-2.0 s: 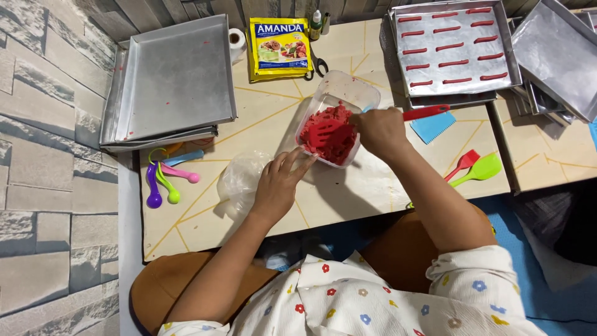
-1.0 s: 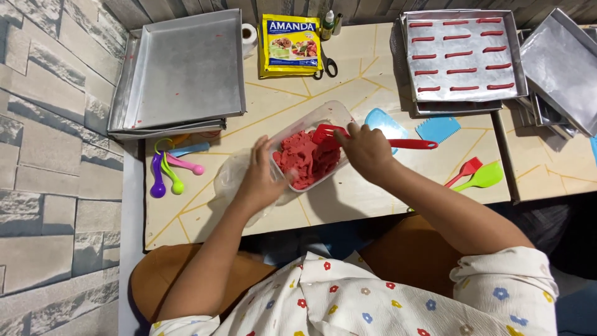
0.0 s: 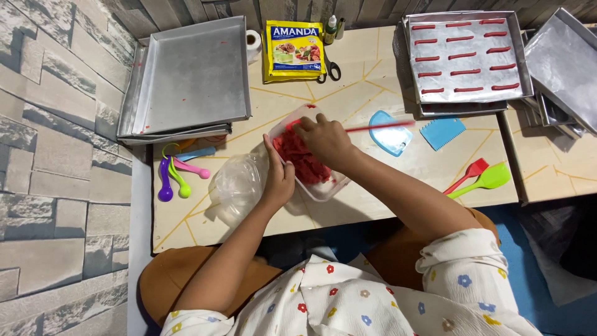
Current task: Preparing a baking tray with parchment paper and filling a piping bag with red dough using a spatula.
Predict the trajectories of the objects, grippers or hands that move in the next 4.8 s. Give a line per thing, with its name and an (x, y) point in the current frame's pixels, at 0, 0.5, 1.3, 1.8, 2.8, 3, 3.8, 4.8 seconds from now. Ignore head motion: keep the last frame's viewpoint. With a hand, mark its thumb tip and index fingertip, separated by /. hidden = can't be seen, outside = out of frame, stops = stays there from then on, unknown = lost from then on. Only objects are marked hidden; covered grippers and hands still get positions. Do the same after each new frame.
clear plastic container of red dough: (308, 153) (310, 152) (309, 143) (311, 145) (318, 139) (320, 139) (325, 143) (324, 147)
red slotted spatula: (350, 131) (362, 176) (343, 141) (371, 148) (352, 156) (364, 152) (371, 146) (386, 139)
left hand: (287, 163)/(265, 135) (283, 156)/(262, 129) (329, 186)/(282, 150) (331, 192)/(283, 146) (322, 188)/(285, 143) (324, 189)/(285, 141) (330, 184)/(298, 145) (334, 191)/(293, 142)
right hand: (313, 140)/(302, 129) (329, 180)/(318, 174) (306, 147)/(296, 133) (336, 171)/(317, 166) (315, 184)/(315, 154) (331, 176)/(314, 176) (339, 148)/(331, 142) (342, 169)/(336, 170)

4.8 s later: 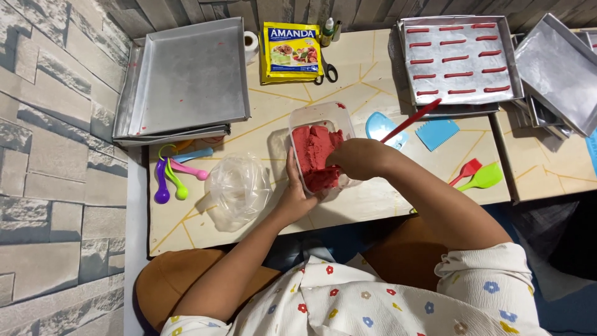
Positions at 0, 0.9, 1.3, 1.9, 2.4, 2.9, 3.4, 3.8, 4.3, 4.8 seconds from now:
red slotted spatula: (383, 139) (381, 121) (366, 124) (342, 132) (341, 138) (356, 131) (391, 115) (358, 129) (373, 123) (376, 177)
left hand: (333, 191)/(293, 143) (305, 171)/(289, 143) (305, 171)/(290, 144) (309, 173)/(304, 151) (309, 177)/(307, 155) (300, 173)/(289, 146) stops
right hand: (341, 169)/(334, 170) (336, 138)/(331, 128) (329, 138)/(326, 133) (314, 144)/(313, 140) (313, 144)/(310, 132) (326, 145)/(323, 137) (352, 123)/(347, 117) (325, 141)/(323, 134) (337, 128)/(333, 121) (343, 168)/(338, 162)

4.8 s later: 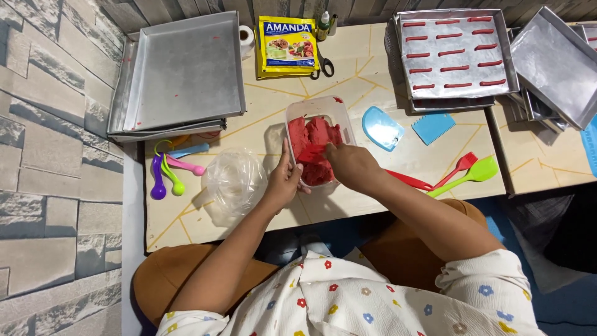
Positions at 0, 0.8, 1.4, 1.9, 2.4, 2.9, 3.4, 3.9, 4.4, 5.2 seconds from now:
red slotted spatula: (373, 171) (369, 150) (348, 158) (361, 142) (369, 125) (321, 120) (346, 129) (354, 133) (366, 136) (342, 129)
left hand: (298, 167)/(282, 139) (317, 177)/(287, 143) (315, 184)/(293, 147) (311, 173)/(284, 149) (313, 173)/(284, 147) (313, 174)/(292, 149) (304, 183)/(290, 147) (311, 168)/(278, 138) (309, 169)/(271, 141) (308, 173)/(278, 145)
right hand: (340, 162)/(335, 156) (340, 154)/(331, 144) (322, 160)/(321, 157) (336, 140)/(329, 142) (343, 124)/(340, 117) (315, 130)/(313, 131) (322, 135)/(322, 143) (325, 137)/(323, 138) (338, 135)/(335, 132) (320, 128)/(314, 126)

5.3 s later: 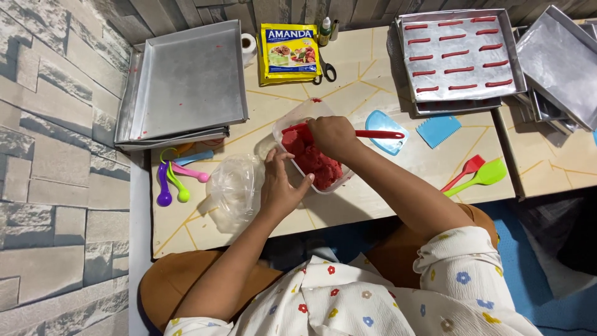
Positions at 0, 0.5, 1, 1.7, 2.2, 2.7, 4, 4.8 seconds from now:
clear plastic container of red dough: (315, 146) (315, 146) (315, 146) (332, 130) stops
red slotted spatula: (344, 133) (340, 127) (341, 122) (382, 129) (372, 149) (364, 154) (358, 172) (348, 171)
clear plastic piping bag: (234, 191) (234, 191) (234, 191) (234, 191) (240, 189) (261, 176) (289, 172) (286, 173)
left hand: (312, 178)/(290, 158) (311, 177)/(282, 152) (314, 178)/(287, 152) (300, 185)/(305, 160) (227, 182)/(205, 169) (250, 178)/(252, 176) (307, 190)/(295, 160) (301, 173)/(295, 163)
right hand: (323, 134)/(320, 134) (319, 133)/(317, 134) (294, 145)/(310, 128) (373, 104)/(366, 127) (360, 126)/(352, 151) (352, 132)/(344, 154) (334, 162)/(321, 152) (330, 163)/(314, 154)

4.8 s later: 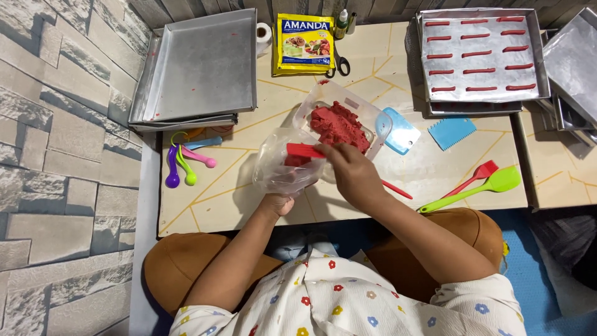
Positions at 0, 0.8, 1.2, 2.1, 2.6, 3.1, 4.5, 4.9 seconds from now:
clear plastic container of red dough: (341, 122) (341, 122) (341, 122) (341, 122) (341, 122) (340, 125) (345, 140) (345, 140)
red slotted spatula: (350, 166) (337, 179) (363, 148) (357, 87) (349, 84) (353, 103) (394, 107) (352, 114)
clear plastic piping bag: (288, 163) (282, 170) (286, 168) (273, 161) (273, 161) (272, 160) (280, 163) (280, 162)
left hand: (304, 165)/(300, 155) (299, 173)/(292, 161) (300, 173)/(292, 158) (295, 168)/(285, 146) (290, 166)/(285, 146) (290, 173)/(283, 151) (288, 169)/(289, 153) (288, 166)/(290, 152)
right hand: (333, 156)/(317, 146) (319, 171)/(302, 161) (349, 138)/(343, 132) (343, 104)/(345, 106) (334, 107)/(338, 111) (336, 116)/(338, 119) (374, 123)/(371, 128) (338, 124)/(341, 120)

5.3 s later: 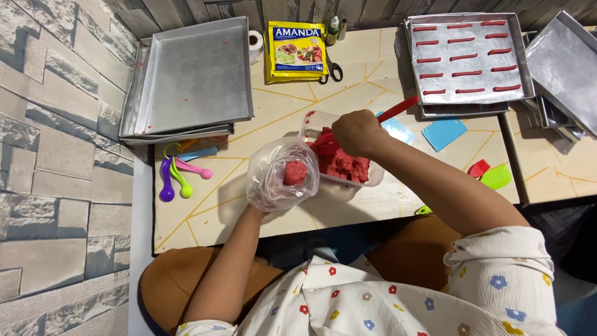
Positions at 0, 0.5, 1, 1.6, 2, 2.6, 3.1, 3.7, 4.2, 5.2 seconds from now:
clear plastic container of red dough: (342, 148) (341, 148) (340, 149) (341, 147) (341, 148) (351, 145) stops
red slotted spatula: (367, 124) (356, 120) (361, 133) (364, 147) (373, 153) (384, 160) (382, 161) (375, 152) (384, 151) (341, 176)
clear plastic piping bag: (283, 175) (280, 173) (283, 174) (282, 174) (283, 174) (262, 169) (265, 168) (280, 172) stops
left hand: (290, 180)/(288, 164) (291, 179)/(295, 170) (286, 177)/(300, 166) (287, 176)/(307, 170) (287, 177)/(310, 176) (283, 178)/(305, 179) (290, 186)/(307, 183) (304, 197)/(310, 181) (298, 189)/(301, 180) (294, 175)/(290, 150)
right hand: (352, 138)/(352, 142) (349, 135)/(346, 137) (357, 154)/(351, 152) (344, 161)/(342, 162) (337, 162)/(332, 158) (349, 162)/(345, 154) (357, 158)/(351, 150) (348, 155)/(340, 142) (347, 153)/(328, 136) (324, 172)/(306, 156)

